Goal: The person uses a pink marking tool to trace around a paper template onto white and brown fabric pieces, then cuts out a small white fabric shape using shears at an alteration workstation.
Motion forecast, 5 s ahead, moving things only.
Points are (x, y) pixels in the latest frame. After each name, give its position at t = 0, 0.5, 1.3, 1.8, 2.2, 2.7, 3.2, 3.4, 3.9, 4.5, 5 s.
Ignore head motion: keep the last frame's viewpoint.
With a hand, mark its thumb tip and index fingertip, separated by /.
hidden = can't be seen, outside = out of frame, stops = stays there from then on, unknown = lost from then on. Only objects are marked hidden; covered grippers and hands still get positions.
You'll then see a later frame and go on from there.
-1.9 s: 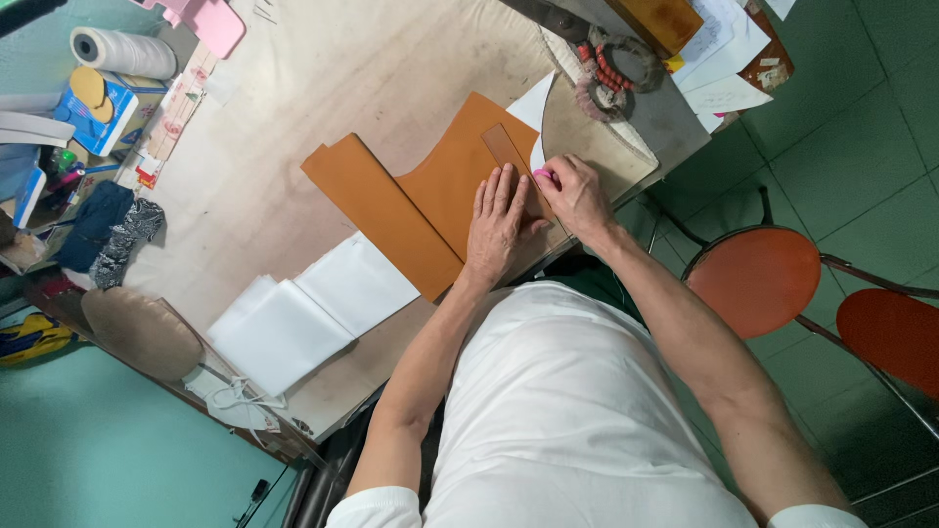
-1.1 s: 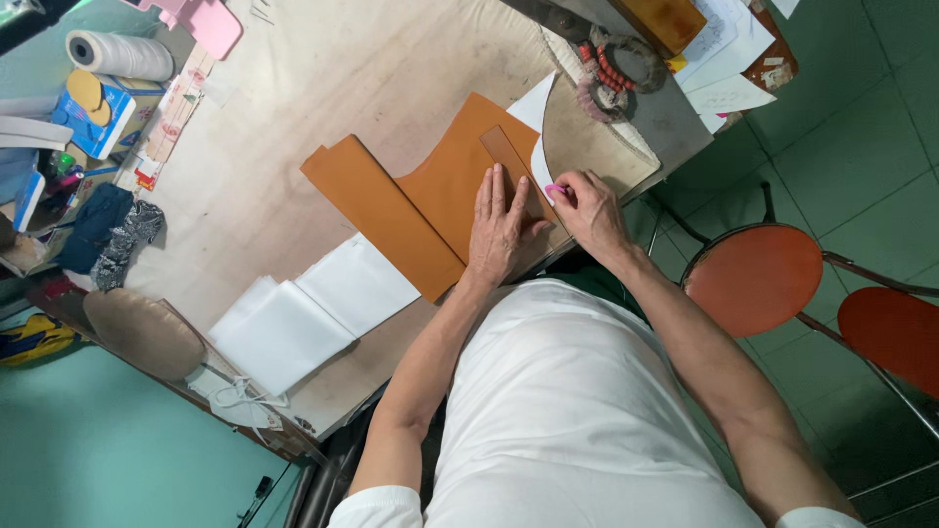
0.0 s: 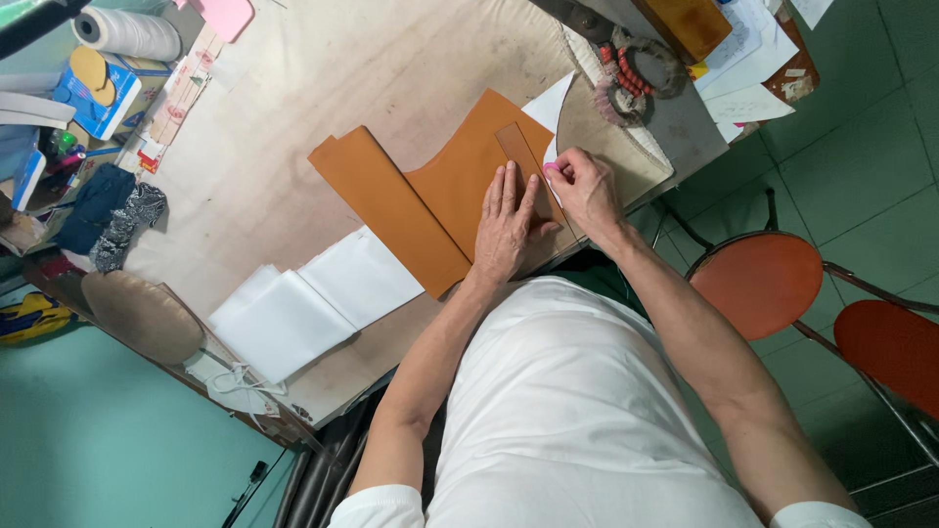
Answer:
pink tailor's chalk: (552, 169) (563, 183) (572, 200) (578, 202) (557, 175) (551, 160) (553, 165) (551, 166) (559, 158) (561, 152) (559, 149)
clear plastic ruler: (536, 183) (536, 183) (537, 183) (538, 185) (537, 182) (535, 182) (535, 179) (533, 179) (531, 178) (525, 165) (522, 157)
left hand: (559, 226)/(538, 176) (559, 226)/(539, 177) (558, 225)/(538, 176) (556, 226)/(538, 176) (549, 226)/(535, 172) (545, 226)/(536, 172) (539, 226)/(536, 171) (535, 225)/(536, 172) (526, 219)/(530, 173) (516, 210)/(535, 157) (525, 208)/(539, 148)
right hand: (547, 171)/(554, 167) (560, 187)/(566, 184) (568, 203)/(576, 200) (574, 206)/(581, 204) (555, 175)/(562, 175) (551, 159)/(555, 160) (552, 161)/(558, 162) (549, 162)/(555, 163) (558, 156)/(564, 157) (566, 150)/(570, 148) (563, 150)/(567, 147)

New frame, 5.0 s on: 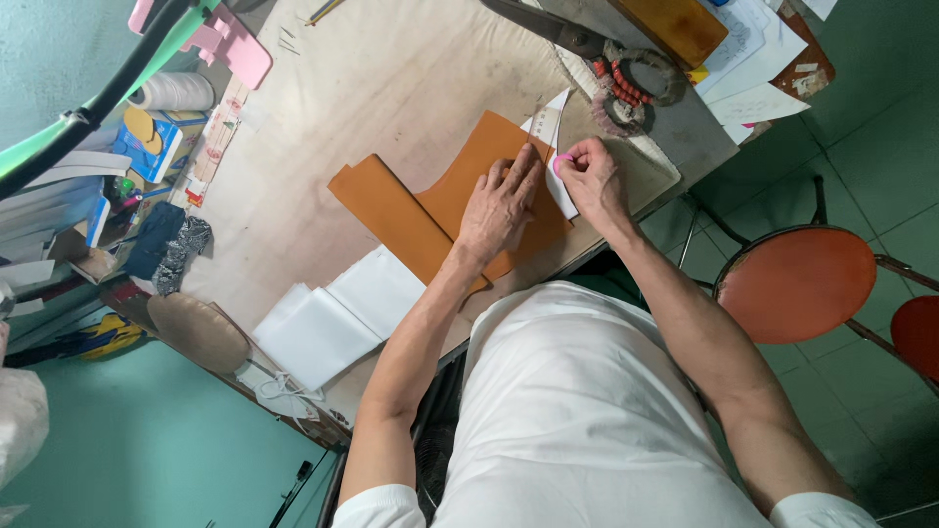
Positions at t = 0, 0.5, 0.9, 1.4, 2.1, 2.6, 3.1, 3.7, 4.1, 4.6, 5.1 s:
pink tailor's chalk: (560, 163) (555, 164) (558, 153) (559, 156) (556, 160) (557, 168) (557, 170) (556, 169) (555, 170) (557, 177) (561, 185)
clear plastic ruler: (524, 173) (524, 171) (526, 170) (526, 172) (528, 175) (529, 181) (532, 183) (531, 184) (535, 185) (535, 193) (538, 194)
left hand: (531, 221)/(539, 163) (522, 221)/(539, 165) (521, 220)/(538, 166) (528, 220)/(539, 161) (529, 224)/(544, 165) (534, 223)/(533, 170) (541, 224)/(537, 169) (535, 219)/(537, 172) (540, 220)/(538, 170) (547, 225)/(536, 179) (555, 221)/(538, 179)
right hand: (564, 164)/(569, 160) (558, 163)/(561, 160) (563, 155)/(563, 150) (565, 153)/(568, 148) (558, 161)/(560, 158) (561, 167)/(563, 162) (555, 169)/(556, 166) (559, 165)/(561, 161) (554, 169)/(556, 167) (557, 175)/(557, 171) (557, 185)/(559, 183)

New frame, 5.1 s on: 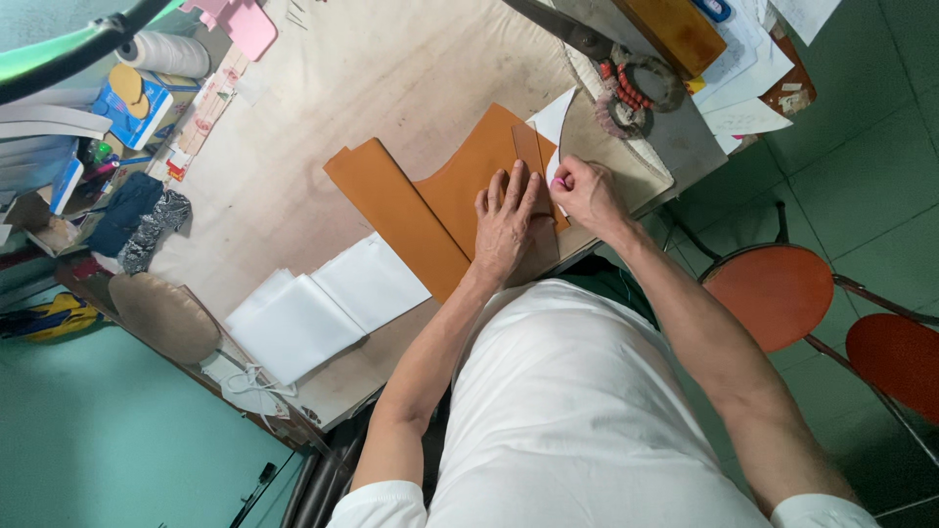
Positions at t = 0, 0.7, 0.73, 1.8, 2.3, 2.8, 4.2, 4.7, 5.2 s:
pink tailor's chalk: (559, 183) (563, 190) (563, 191) (565, 181) (574, 167) (554, 169) (554, 156) (589, 154) hidden
clear plastic ruler: (536, 191) (536, 193) (536, 193) (539, 197) (541, 194) (520, 190) (514, 184) (515, 183) (528, 180)
left hand: (550, 219)/(538, 175) (558, 221)/(538, 178) (559, 222)/(538, 179) (561, 221)/(541, 180) (542, 230)/(548, 180) (516, 232)/(536, 177) (512, 214)/(538, 175) (513, 214)/(537, 177) (527, 206)/(517, 202)
right hand: (555, 183)/(557, 181) (556, 188)/(559, 186) (556, 187)/(560, 186) (570, 176)/(573, 173) (574, 162)/(583, 154) (556, 162)/(562, 157) (563, 152)/(565, 145) (592, 141)/(595, 136) (552, 217)/(556, 215)

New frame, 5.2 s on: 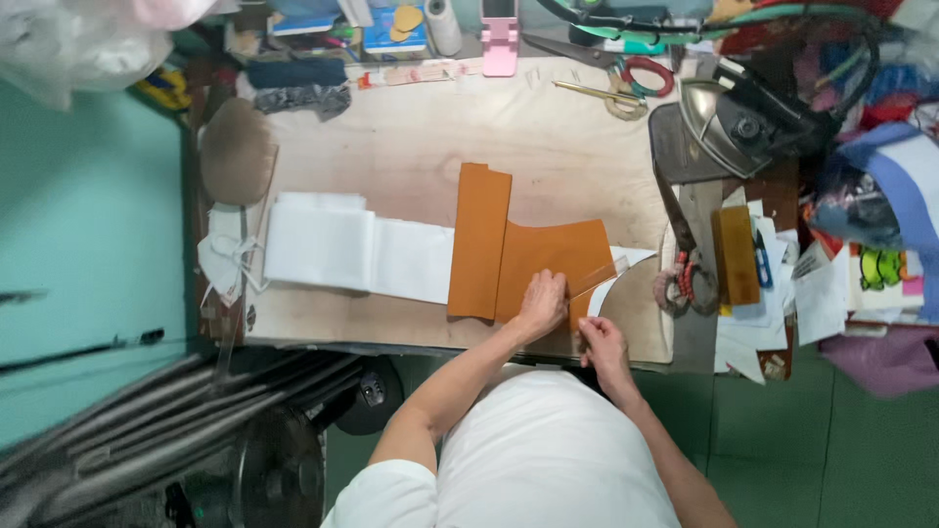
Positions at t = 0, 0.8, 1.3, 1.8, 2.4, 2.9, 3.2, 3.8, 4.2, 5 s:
clear plastic ruler: (578, 286) (621, 336) (621, 334) (622, 338) (616, 350) (600, 312) (599, 333) (615, 310) stops
orange-brown fabric piece: (521, 261) (522, 261) (526, 271) (503, 180) (436, 146) stops
left hand: (563, 302)/(560, 294) (481, 197)/(447, 178) (474, 258)/(453, 224) (443, 143)/(444, 127) (432, 178)/(421, 163) (603, 293)/(605, 289) (630, 358)/(630, 359) (611, 300)/(598, 265) (614, 307)/(602, 268) (614, 308)/(603, 269)
right hand: (580, 320)/(580, 323) (636, 322)/(636, 321) (638, 317)/(639, 319) (641, 320)/(642, 322) (625, 327)/(625, 327) (605, 320)/(602, 323) (668, 334)/(657, 338) (634, 360)/(638, 360) (643, 342)/(650, 349) (633, 255)/(633, 249)

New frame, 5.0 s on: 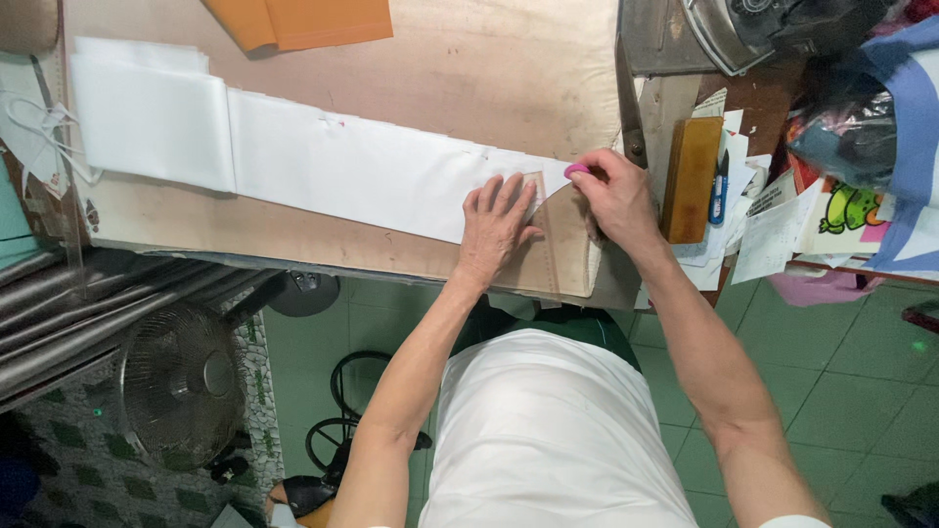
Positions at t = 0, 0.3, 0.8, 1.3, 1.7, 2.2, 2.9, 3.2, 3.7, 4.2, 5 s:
pink tailor's chalk: (577, 172) (550, 161) (535, 164) (557, 164) (542, 169) (507, 173) (550, 173) (548, 171) (502, 170) (481, 194) (503, 176)
clear plastic ruler: (538, 233) (539, 234) (535, 235) (531, 234) (530, 238) (527, 243) (530, 243) (535, 243) (532, 239) (533, 239) (521, 254)
left hand: (543, 234)/(536, 185) (541, 233)/(535, 184) (540, 232)/(536, 183) (532, 233)/(516, 187) (532, 237)/(511, 190) (531, 237)/(511, 192) (531, 236)/(492, 203) (536, 233)/(488, 209) (533, 234)/(486, 209) (527, 237)/(489, 212) (520, 246)/(472, 235)
right hand: (571, 176)/(573, 167) (545, 163)/(545, 158) (535, 167)/(533, 163) (556, 167)/(556, 165) (540, 171)/(539, 168) (512, 175)/(505, 174) (547, 178)/(548, 175) (543, 175)/(544, 171) (500, 175)/(501, 168) (484, 193)/(479, 191) (509, 176)/(504, 177)

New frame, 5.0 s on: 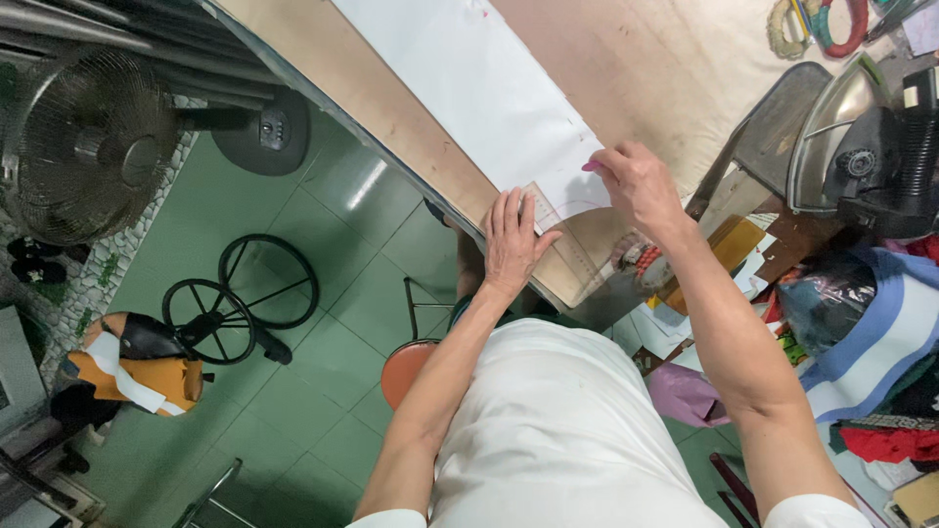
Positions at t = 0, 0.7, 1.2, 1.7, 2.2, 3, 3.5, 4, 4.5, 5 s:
pink tailor's chalk: (591, 166) (540, 176) (530, 182) (546, 157) (550, 280) (554, 276) (582, 214) (615, 140) (655, 50) (651, 54)
clear plastic ruler: (560, 239) (562, 238) (560, 242) (549, 256) (514, 244) (515, 248) (516, 250) (690, 30) (691, 46) (691, 46)
left hand: (563, 232)/(530, 196) (554, 234)/(526, 200) (555, 234)/(525, 201) (546, 246)/(511, 211) (514, 243)/(481, 198) (498, 238)/(498, 210) (495, 229)/(491, 222) (405, 45)/(397, 26) outside outside
right hand: (597, 169)/(592, 167) (542, 173)/(539, 167) (527, 179)/(530, 182) (538, 161)/(536, 155) (554, 281)/(550, 271) (536, 268)/(552, 250) (526, 285)/(532, 286) (677, 76)/(687, 90) (645, 24)/(670, 26) (574, 224)/(589, 230)

